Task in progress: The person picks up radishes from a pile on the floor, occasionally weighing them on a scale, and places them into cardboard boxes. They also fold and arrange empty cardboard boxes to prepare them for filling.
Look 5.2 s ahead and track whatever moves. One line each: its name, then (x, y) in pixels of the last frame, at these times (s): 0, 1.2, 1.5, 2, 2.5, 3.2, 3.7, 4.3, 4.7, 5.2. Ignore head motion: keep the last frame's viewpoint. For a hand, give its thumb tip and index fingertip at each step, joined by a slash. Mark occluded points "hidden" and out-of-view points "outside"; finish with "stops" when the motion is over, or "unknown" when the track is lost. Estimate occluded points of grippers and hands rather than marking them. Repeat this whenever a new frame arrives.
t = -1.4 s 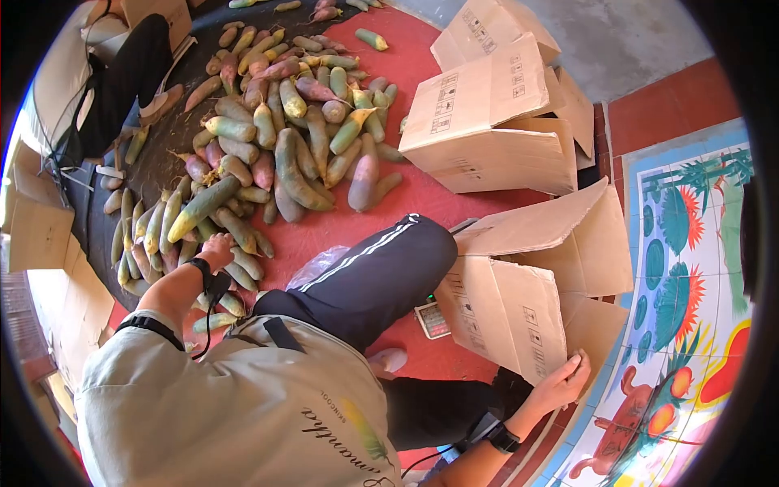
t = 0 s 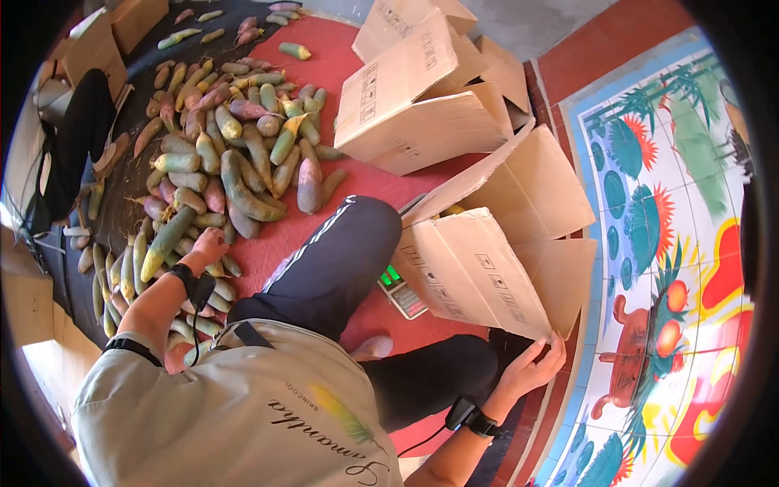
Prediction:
open cardboard box with radishes: (493, 243) (503, 239) (503, 239) (507, 231) (504, 224) (512, 225) (513, 239) (515, 238) (519, 230) (512, 227)
left hand: (225, 250)/(225, 239) (325, 223)/(334, 210) (343, 221)/(352, 205) (387, 222)/(405, 194) (387, 225)/(406, 199) (382, 221)/(403, 200) (380, 222)/(398, 202) (425, 206)/(434, 186) (495, 159)/(478, 161) (497, 170)/(475, 165)
right hand: (546, 340)/(556, 334) (533, 377)/(540, 372) (524, 367)/(531, 362) (509, 339)/(518, 332) (509, 331)/(514, 326) (502, 330)/(512, 323) (540, 363)/(546, 358) (568, 345)/(562, 335) (576, 311)/(564, 319) (572, 293)/(560, 301)

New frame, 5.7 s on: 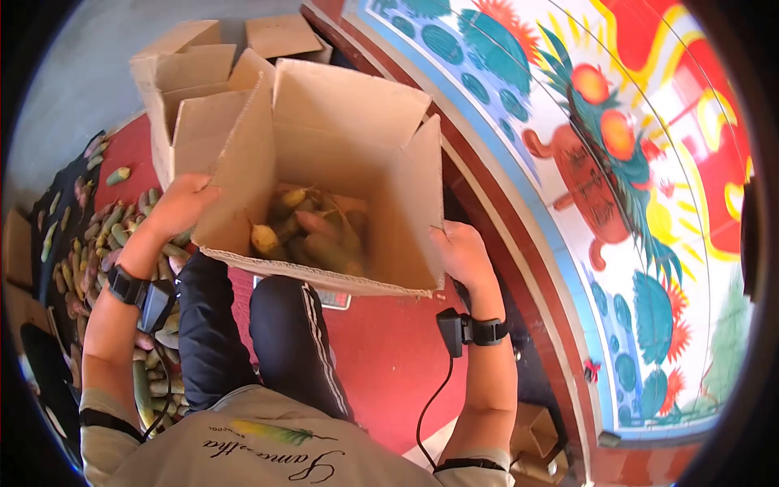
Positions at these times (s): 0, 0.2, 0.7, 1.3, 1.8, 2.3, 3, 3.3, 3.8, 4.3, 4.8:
open cardboard box with radishes: (326, 189) (346, 203) (444, 300) (459, 377) (460, 377) (466, 383) (463, 373) stops
left hand: (215, 192)/(217, 196) (226, 196)/(227, 201) (370, 252)/(354, 243) (419, 353)/(409, 345) (408, 309)/(397, 314) (298, 238)/(294, 248) (241, 244)/(241, 242) (235, 261)/(235, 252) (225, 272)/(224, 259) (228, 272)/(226, 262) (239, 272)/(235, 261)
right hand: (434, 229)/(438, 237) (450, 279)/(454, 285) (490, 404)/(485, 411) (489, 438)/(489, 446) (496, 437)/(498, 447) (513, 459)/(508, 463) (386, 425)/(388, 420) (355, 382)/(355, 370) (337, 303)/(336, 302) (377, 329)/(375, 332) (381, 350)/(383, 351)

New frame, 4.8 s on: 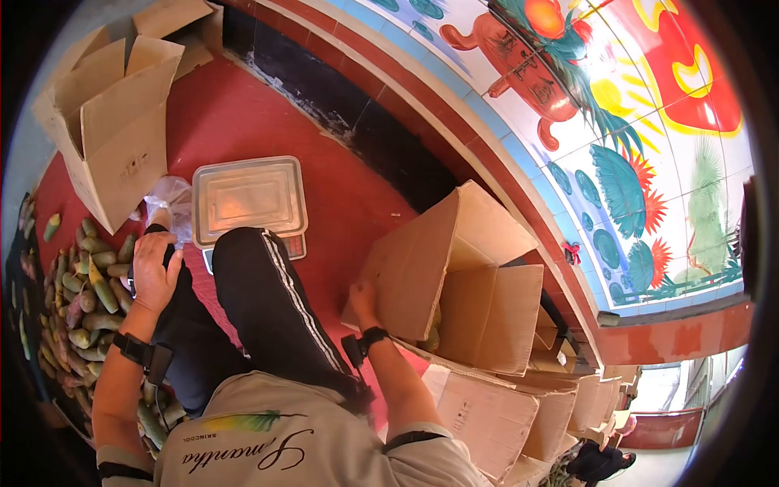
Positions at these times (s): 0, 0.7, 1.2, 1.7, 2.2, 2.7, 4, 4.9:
open cardboard box with radishes: (448, 282) (472, 323) stops
empty cardboard box: (497, 424) (497, 424) (497, 424) (497, 424) (491, 422) (499, 418) (610, 253) (306, 99)
left hand: (178, 252)/(171, 242) (189, 249)/(182, 241) (197, 247)/(188, 242) (200, 247)/(191, 243) (198, 248)/(187, 246) (197, 249)/(187, 246) (190, 251)/(181, 249) (170, 254)/(160, 250)
right hand: (353, 285)/(355, 286) (416, 355)/(417, 350) (433, 370)/(432, 368) (491, 407)/(495, 403) (510, 425)/(514, 428) (530, 423)/(529, 427) (729, 292)/(731, 296) (388, 13)/(394, 4)

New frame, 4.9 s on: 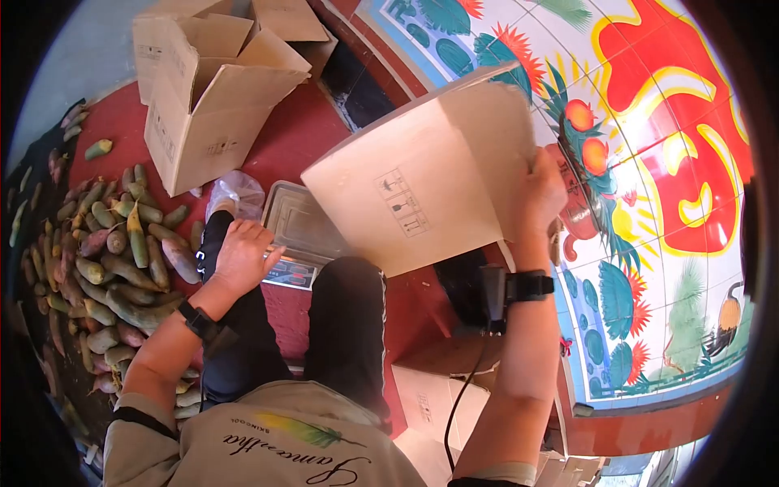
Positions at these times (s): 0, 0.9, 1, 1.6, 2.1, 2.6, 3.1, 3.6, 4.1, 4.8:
open cardboard box with radishes: (444, 390) (444, 390) (444, 390) (444, 390) (478, 395) (468, 398) (464, 401) (458, 436) hidden hidden
empty cardboard box: (426, 177) (381, 186) (375, 186) (354, 188) stops
left hand: (278, 250)/(268, 241) (279, 251)/(274, 220) (276, 253)/(274, 222) (274, 240)/(264, 223) (271, 238)/(261, 220) (264, 235)/(255, 216) (256, 234)/(250, 211) (252, 233)/(249, 208) (249, 255)/(238, 232) (180, 384)/(165, 377)
right hand: (524, 159)/(530, 155) (362, 266)/(360, 255) (359, 274)/(358, 261) (394, 264)/(400, 239) (438, 334)/(448, 326) (427, 350)/(427, 350) (421, 365)/(421, 364) (417, 440)/(416, 438) (425, 365)/(427, 363) (439, 287)/(440, 280)

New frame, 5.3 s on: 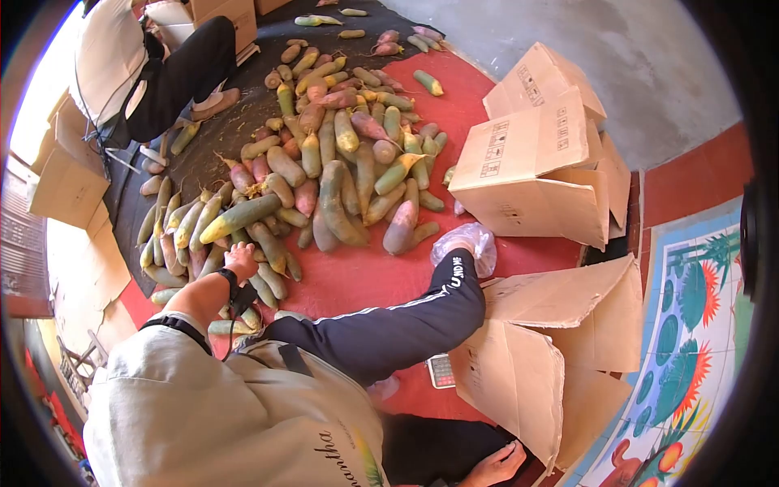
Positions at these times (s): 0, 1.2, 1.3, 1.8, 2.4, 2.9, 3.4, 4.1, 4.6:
large dark green radish with yellow tip: (240, 218) (248, 221) (247, 221) (262, 232) (256, 255) (268, 252) stops
left hand: (254, 264)/(251, 250) (235, 257)/(221, 240) (238, 258)/(225, 243) (254, 255)/(238, 252) (253, 265)/(237, 257) (244, 224)/(243, 217) (199, 239)/(189, 221) (221, 226)/(224, 204) (249, 250)/(241, 232)

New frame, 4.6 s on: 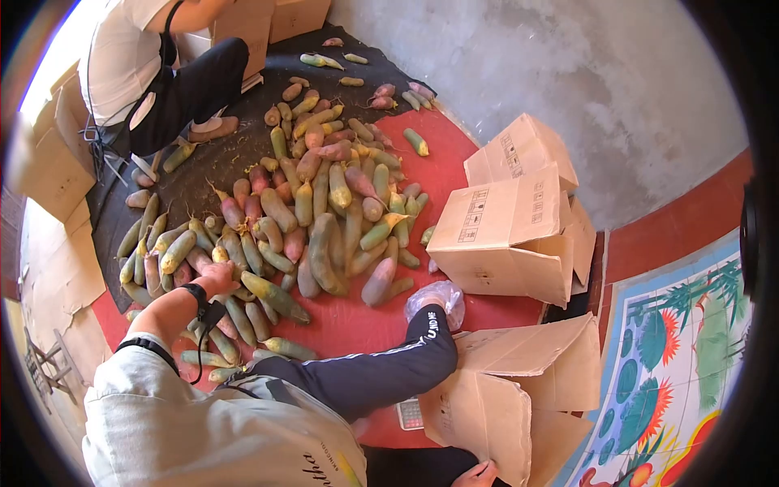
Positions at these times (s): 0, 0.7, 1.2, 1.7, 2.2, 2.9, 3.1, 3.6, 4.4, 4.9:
slim pale green radish: hidden hidden hidden (276, 271) (278, 291) (309, 339) stops
left hand: (238, 289)/(230, 269) (242, 288)/(230, 285) (259, 264)/(249, 263) (276, 253)/(267, 241) (274, 292)/(263, 282) (282, 301)/(278, 285) (256, 297)/(260, 278) (256, 305)/(258, 284) (183, 275)/(160, 258) (197, 271)/(197, 275)

